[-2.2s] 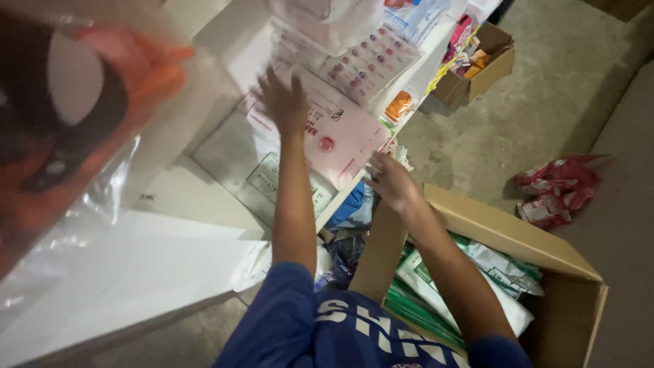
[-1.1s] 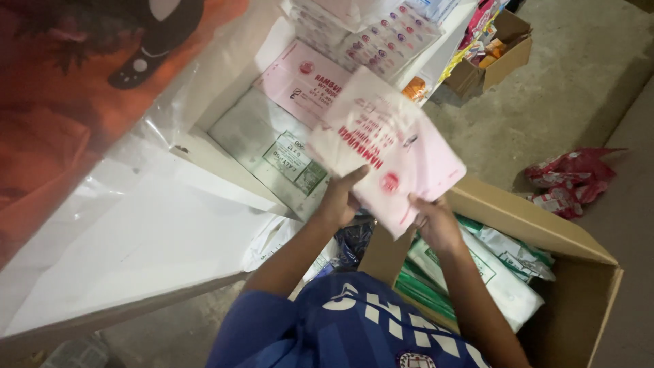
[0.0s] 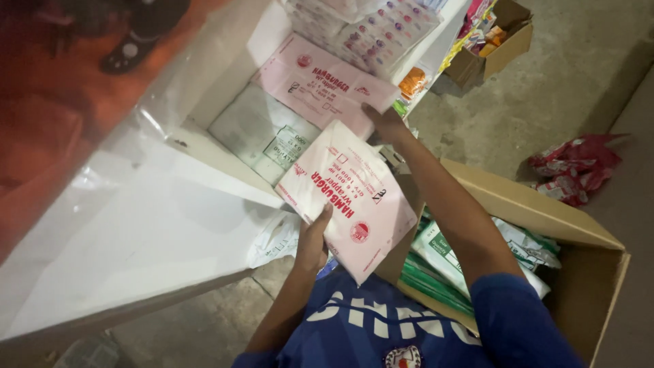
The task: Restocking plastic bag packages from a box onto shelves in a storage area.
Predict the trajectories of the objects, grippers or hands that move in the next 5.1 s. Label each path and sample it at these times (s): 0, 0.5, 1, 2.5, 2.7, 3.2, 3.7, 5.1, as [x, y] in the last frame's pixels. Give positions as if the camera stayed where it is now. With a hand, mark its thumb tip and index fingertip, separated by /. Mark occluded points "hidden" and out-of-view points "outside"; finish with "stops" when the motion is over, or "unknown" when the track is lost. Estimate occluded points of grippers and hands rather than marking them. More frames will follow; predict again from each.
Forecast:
pink hamburger wrapper pack: [347, 200] [356, 200] [381, 166] [355, 151] [358, 116] [324, 78] [324, 71] hidden
large white Calypso bag pack: [460, 264] [460, 264] [460, 264] [290, 112] [285, 114] [322, 148] [295, 139] [337, 92]
left hand: [329, 207]/[326, 193] [348, 222]/[345, 204] [341, 161]/[354, 154] [307, 156]/[321, 143] [304, 111]/[316, 99] [292, 68]/[272, 60] [358, 117]/[326, 93] [353, 117]/[311, 111]
right hand: [366, 107]/[368, 111] [404, 123]/[381, 137] [474, 163]/[421, 162] [351, 167]/[341, 159] [341, 170]/[336, 161] [334, 174]/[332, 167] [336, 177]/[332, 172] [362, 130]/[403, 116]

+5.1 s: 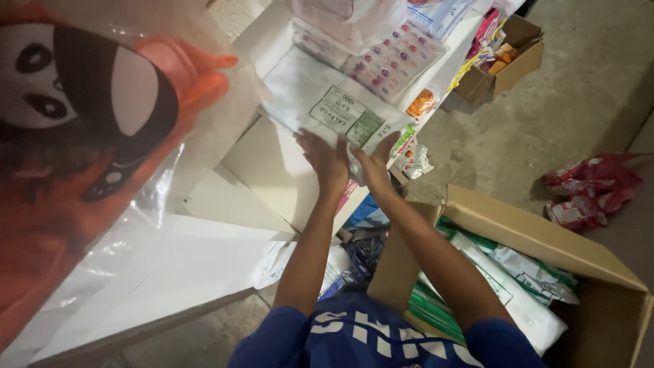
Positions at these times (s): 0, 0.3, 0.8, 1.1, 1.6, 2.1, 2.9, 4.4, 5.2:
large white Calypso bag pack: [329, 107] [324, 111] [305, 118] stops
white and green Calypso bag pack: [506, 291] [506, 291] [497, 288] [493, 285] [498, 293] [319, 231] [260, 174] [241, 151] [241, 151]
left hand: [344, 135]/[303, 130] [339, 138]/[298, 132] [456, 257]/[447, 241] [453, 258]/[429, 234] [458, 256]/[444, 228] [315, 247]/[318, 221] [289, 217]/[296, 209] [418, 251]/[421, 250] [418, 277]/[413, 279]
right hand: [354, 147]/[396, 130] [392, 153]/[408, 131] [508, 280]/[522, 267] [510, 306]/[544, 278] [527, 311]/[535, 291] [362, 227]/[360, 214] [316, 201]/[316, 187] [467, 287]/[465, 279] [441, 295]/[441, 295]

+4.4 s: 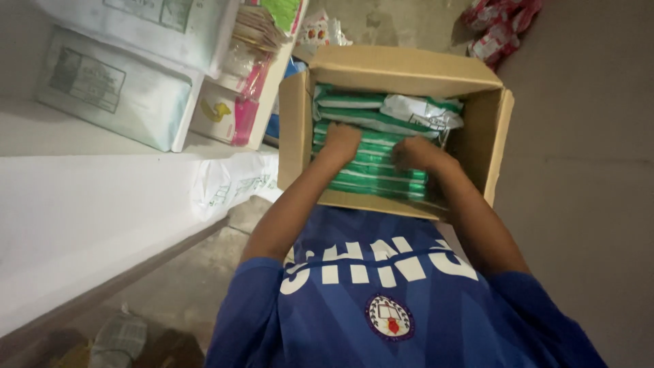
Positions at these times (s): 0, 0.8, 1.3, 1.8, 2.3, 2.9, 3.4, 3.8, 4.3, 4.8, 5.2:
white and green Calypso bag pack: hidden [368, 172] [373, 175] [385, 180] [381, 141] [303, 123] [192, 133] [162, 125] [117, 106] [110, 82] [110, 82]
left hand: [350, 146]/[353, 144] [357, 172]/[354, 175] [358, 180]/[356, 179] [348, 182]/[352, 165] [355, 131]/[353, 104] [302, 150]/[288, 118] [181, 162]/[168, 149] [203, 176]/[199, 160] [186, 172]/[188, 158] [204, 167]/[193, 149] [345, 171]/[340, 166]
right hand: [400, 165]/[397, 159] [380, 181]/[381, 181] [382, 186]/[382, 182] [394, 175]/[394, 170] [426, 160]/[428, 134] [348, 146]/[346, 126] [243, 144]/[245, 135] [219, 129]/[224, 116] [178, 112]/[184, 99] [203, 116]/[193, 98] [375, 157]/[369, 151]

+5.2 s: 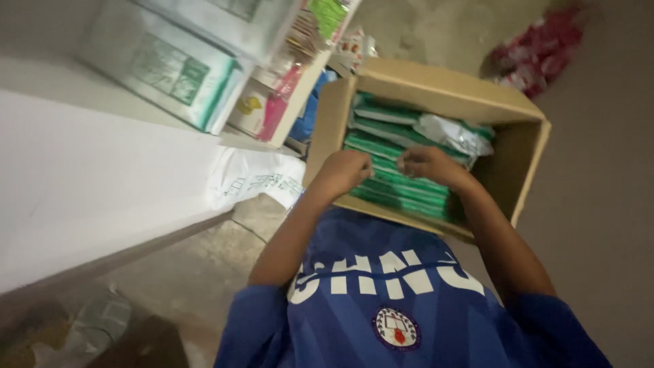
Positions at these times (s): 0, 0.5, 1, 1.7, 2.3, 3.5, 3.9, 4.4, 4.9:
left hand: [374, 172]/[369, 167] [377, 194]/[377, 196] [383, 192]/[386, 166] [396, 188]/[394, 154] [391, 184]/[397, 155] [374, 185]/[378, 182] [381, 180]/[381, 178] [378, 181]/[380, 179] [385, 181]/[384, 176]
right hand: [404, 164]/[398, 158] [408, 206]/[410, 207] [411, 208]/[407, 174] [395, 191]/[399, 186] [403, 191]/[403, 185] [405, 193]/[409, 188] [411, 180]/[403, 173] [476, 120]/[437, 119] [412, 184]/[410, 180]

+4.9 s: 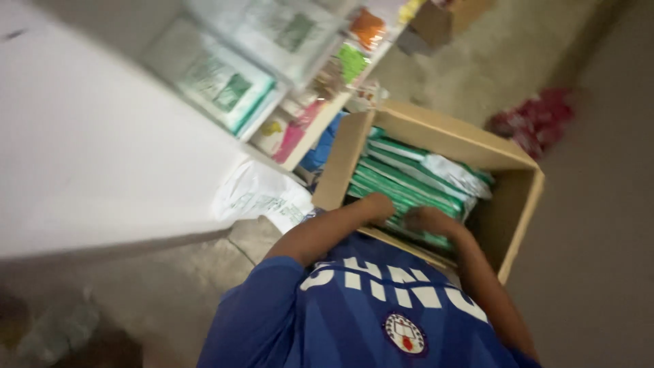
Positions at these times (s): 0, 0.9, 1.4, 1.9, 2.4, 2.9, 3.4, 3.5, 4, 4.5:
white and green Calypso bag pack: [401, 217] [402, 209] [316, 152] [253, 135] [225, 123] [195, 102] [185, 98] [184, 99] [175, 87] [175, 87]
left hand: [382, 222]/[381, 216] [345, 182]/[348, 159] [305, 191]/[287, 160] [223, 168]/[227, 157] [212, 160]/[222, 153] [208, 146]/[217, 143] [201, 151]/[207, 147] [206, 152]/[212, 147] [386, 215]/[382, 208] [379, 225]/[392, 205]
right hand: [407, 226]/[405, 221] [436, 233]/[442, 214] [343, 169]/[343, 149] [290, 167]/[290, 149] [257, 157]/[265, 125] [230, 131]/[244, 103] [227, 123]/[237, 102] [239, 127]/[248, 103] [404, 212]/[400, 206] [401, 239]/[406, 214]

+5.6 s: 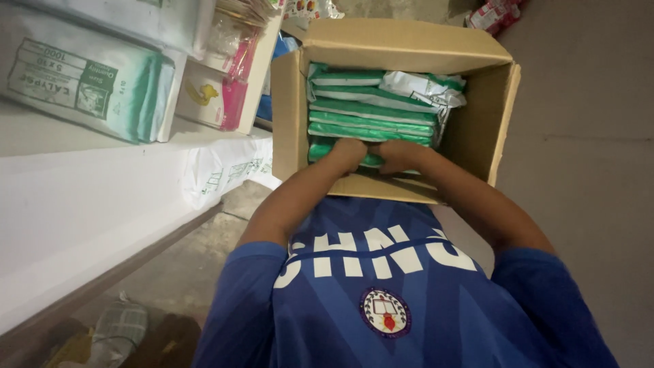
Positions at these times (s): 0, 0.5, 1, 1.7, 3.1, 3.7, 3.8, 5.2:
white and green Calypso bag pack: [372, 157] [370, 158] [385, 137] [188, 116] [55, 99] [41, 100] stops
left hand: [352, 164]/[356, 156] [354, 168]/[351, 163] [295, 151]/[288, 116] [121, 197]/[72, 171] [102, 183]/[95, 165] [354, 166]/[344, 163] [356, 171]/[344, 167] [359, 141]/[358, 136]
right hand: [383, 174]/[368, 155] [383, 172]/[371, 156] [407, 170]/[401, 148] [175, 155]/[172, 116] [85, 124]/[90, 93] [385, 153]/[381, 136] [385, 160]/[383, 146] [384, 141]/[383, 132]

